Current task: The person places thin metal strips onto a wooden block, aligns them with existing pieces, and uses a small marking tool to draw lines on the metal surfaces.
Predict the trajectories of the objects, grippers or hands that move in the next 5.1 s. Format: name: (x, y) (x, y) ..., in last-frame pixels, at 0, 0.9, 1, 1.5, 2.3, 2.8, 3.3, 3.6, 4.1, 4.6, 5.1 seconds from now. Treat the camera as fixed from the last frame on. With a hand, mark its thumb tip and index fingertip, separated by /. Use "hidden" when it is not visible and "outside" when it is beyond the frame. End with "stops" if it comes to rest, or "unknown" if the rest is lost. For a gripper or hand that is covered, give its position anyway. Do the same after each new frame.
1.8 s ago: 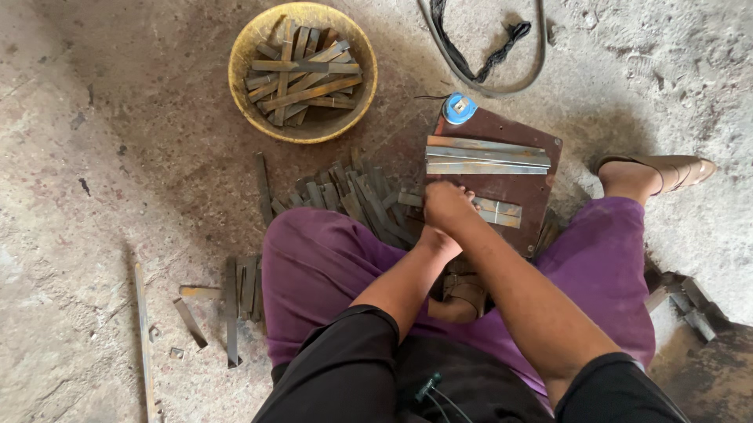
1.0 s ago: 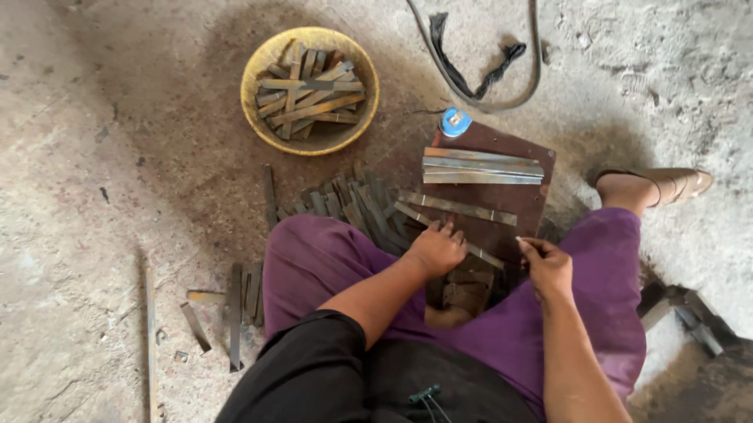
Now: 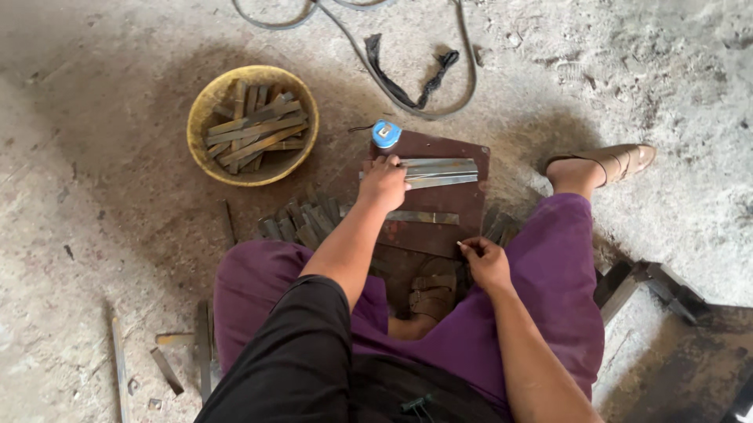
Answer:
small white chalk marker: (460, 244) (467, 242) (467, 242) (486, 232) (480, 233) (483, 234) (485, 231) (461, 232) (452, 231) (448, 262) (385, 223)
thin metal strip: (420, 173) (426, 179) (427, 178) (417, 236) (415, 231) (416, 232) (417, 230) (413, 231) (410, 232) (412, 232) (420, 232)
left hand: (405, 186)/(401, 175) (412, 188)/(406, 179) (413, 189)/(407, 182) (403, 245)/(404, 236) (408, 239)/(426, 227) (415, 240)/(428, 227) (416, 241)/(431, 227) (417, 245)/(431, 230) (418, 245)/(431, 230) (418, 252)/(430, 230) (430, 249)/(429, 236)
right hand: (464, 246)/(465, 245) (470, 247)/(467, 238) (471, 247)/(467, 240) (488, 237)/(484, 233) (483, 235)/(479, 233) (485, 237)/(481, 235) (486, 233)/(483, 231) (465, 236)/(466, 231) (452, 235)/(454, 232) (452, 265)/(455, 260) (387, 225)/(389, 222)

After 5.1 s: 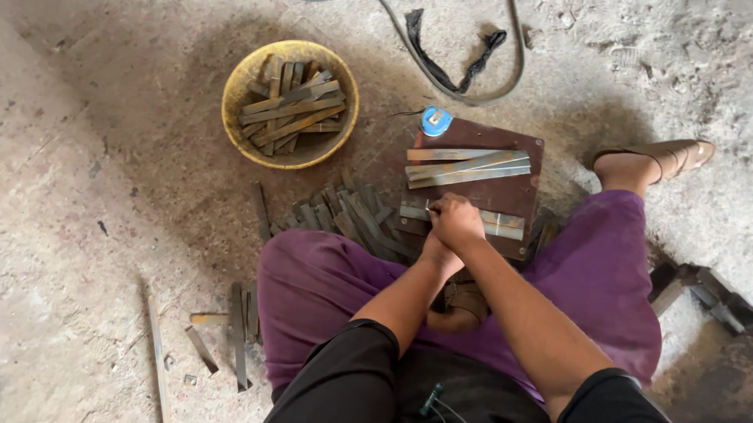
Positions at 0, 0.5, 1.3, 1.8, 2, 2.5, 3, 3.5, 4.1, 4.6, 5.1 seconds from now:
small white chalk marker: (428, 210) (428, 210) (478, 214) (540, 231) (537, 231) (532, 232) (545, 226) (533, 229) (524, 225) (512, 225) (501, 223)
thin metal strip: (461, 222) (464, 225) (462, 224) (378, 180) (325, 114) (298, 113) stops
thin metal strip: hidden hidden hidden hidden hidden (463, 171) (451, 234) (458, 224) stops
left hand: (467, 240)/(466, 226) (471, 243)/(471, 229) (476, 245)/(479, 224) (405, 192)/(406, 188) (376, 133)/(372, 123) (451, 168)/(451, 165) (442, 238)/(446, 233) (476, 237)/(484, 214) (471, 228)/(478, 220) stops
right hand: (431, 212)/(432, 210) (431, 215)/(431, 212) (485, 221)/(488, 215) (541, 237)/(540, 234) (538, 234)/(537, 231) (536, 236)/(535, 234) (546, 230)/(544, 229) (536, 231)/(532, 230) (531, 228)/(527, 226) (516, 228)/(518, 225) (503, 226)/(505, 223)

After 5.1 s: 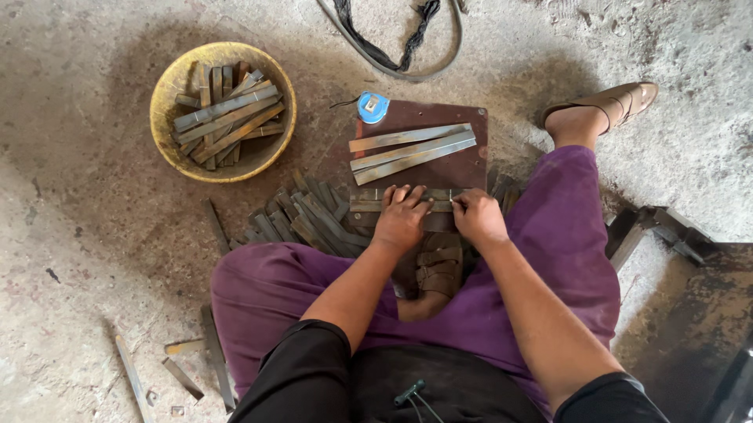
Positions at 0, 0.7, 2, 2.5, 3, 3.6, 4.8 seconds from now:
small white chalk marker: (453, 201) (454, 222) (375, 220) (467, 210) (497, 204) (489, 203) (487, 199)
thin metal strip: (411, 206) (414, 205) (425, 204) (421, 213) (312, 152) (236, 134) (236, 134)
thin metal strip: hidden hidden hidden hidden hidden (421, 148) (423, 206)
left hand: (421, 214)/(430, 203) (424, 221)/(429, 202) (436, 212)/(435, 198) (429, 232)/(435, 209) (316, 154)/(316, 150) (410, 167)/(406, 152) (409, 214)/(422, 202)
right hand: (455, 203)/(457, 200) (460, 226)/(458, 219) (383, 216)/(379, 209) (470, 215)/(471, 212) (500, 209)/(500, 206) (492, 206)/(491, 205) (491, 203)/(488, 201)

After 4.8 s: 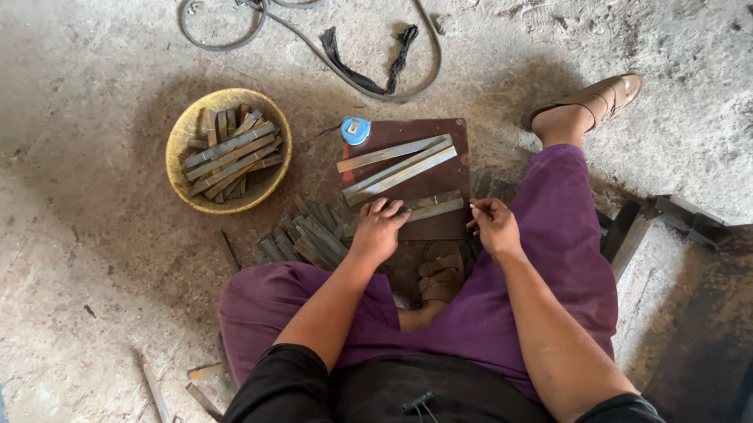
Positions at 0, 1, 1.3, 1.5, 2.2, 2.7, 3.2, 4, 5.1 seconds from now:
small white chalk marker: (472, 206) (474, 206) (480, 206) (471, 205) (466, 205) (440, 213) (462, 253) (373, 215) (453, 207)
thin metal strip: (408, 216) (408, 221) (408, 222) (406, 221) (408, 220) (407, 223) (409, 218) (417, 214) (415, 233)
left hand: (395, 225)/(408, 212) (406, 229)/(413, 215) (401, 230)/(413, 213) (406, 229)/(411, 213) (409, 227)/(413, 214) (405, 231)/(413, 214) (407, 229)/(413, 212) (430, 250)/(426, 227) (411, 248)/(413, 237)
right hand: (476, 209)/(474, 207) (477, 210)/(475, 208) (484, 208)/(482, 206) (474, 209)/(472, 206) (472, 207)/(473, 203) (443, 216)/(442, 211) (461, 270)/(459, 267) (375, 217)/(376, 213) (457, 212)/(458, 208)

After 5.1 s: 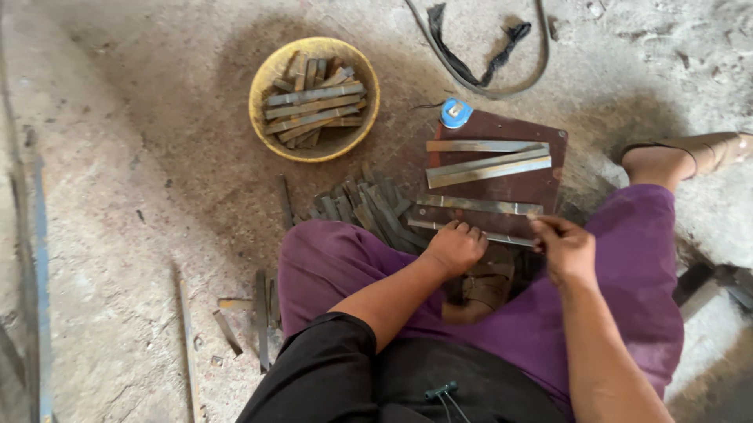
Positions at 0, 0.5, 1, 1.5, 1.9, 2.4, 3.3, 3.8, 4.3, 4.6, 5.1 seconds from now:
small white chalk marker: (531, 217) (559, 218) (565, 217) (562, 219) (546, 217) (556, 216) (518, 215) (529, 265) (456, 208) (448, 207) (449, 210)
thin metal strip: (473, 233) (359, 118) (324, 111) stops
thin metal strip: hidden hidden (499, 174) (488, 217) (480, 217) (476, 218) (475, 218) (478, 218) stops
left hand: (473, 246)/(476, 237) (414, 148)/(411, 143) (481, 175)/(479, 175) (476, 225)/(482, 204) (476, 225)/(484, 214) (472, 225)/(483, 214) (471, 229)/(482, 214) (474, 229)/(483, 215) (495, 254)/(493, 226) (490, 257)/(491, 237) (485, 256)/(486, 243)
right hand: (534, 224)/(534, 220) (562, 222)/(562, 220) (567, 222)/(566, 219) (564, 223)/(563, 222) (548, 221)/(546, 220) (559, 218)/(558, 217) (519, 219)/(523, 217) (524, 282)/(525, 281) (462, 212)/(462, 206) (452, 211)/(452, 207) (453, 212)/(451, 209)

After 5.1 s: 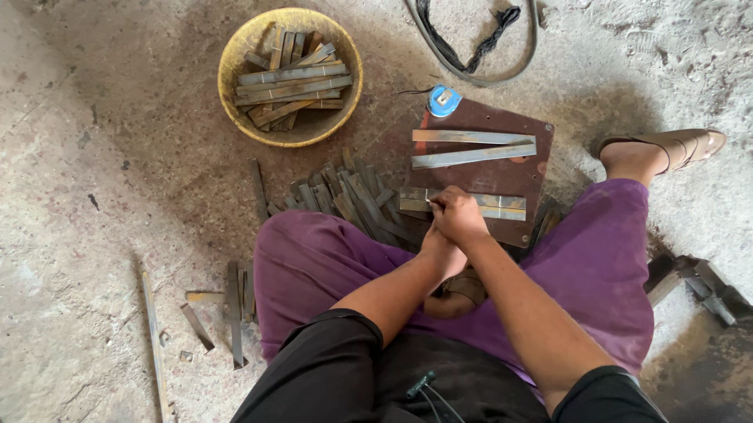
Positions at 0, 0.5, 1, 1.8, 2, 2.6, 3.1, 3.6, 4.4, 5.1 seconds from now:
small white chalk marker: (429, 201) (429, 223) (517, 221) (538, 215) (536, 213) (531, 216) (529, 217) (529, 215) (531, 216) (500, 218)
thin metal strip: (462, 209) (462, 207) (466, 229) (317, 98) stops
thin metal strip: (473, 155) (473, 155) (473, 155) (488, 150) (489, 157) (467, 220) (459, 211) stops
left hand: (465, 248)/(465, 234) (471, 240)/(477, 209) (463, 242)/(472, 227) (461, 160)/(457, 146) (460, 161)/(459, 156) (450, 226)/(453, 206) (464, 218)/(468, 208) stops
right hand: (434, 203)/(432, 200) (432, 220)/(430, 217) (522, 227)/(522, 224) (538, 221)/(536, 211) (538, 218)/(535, 210) (534, 218)/(531, 215) (530, 218)/(526, 216) (529, 217)/(526, 213) (532, 218)/(530, 216) (502, 221)/(503, 217)

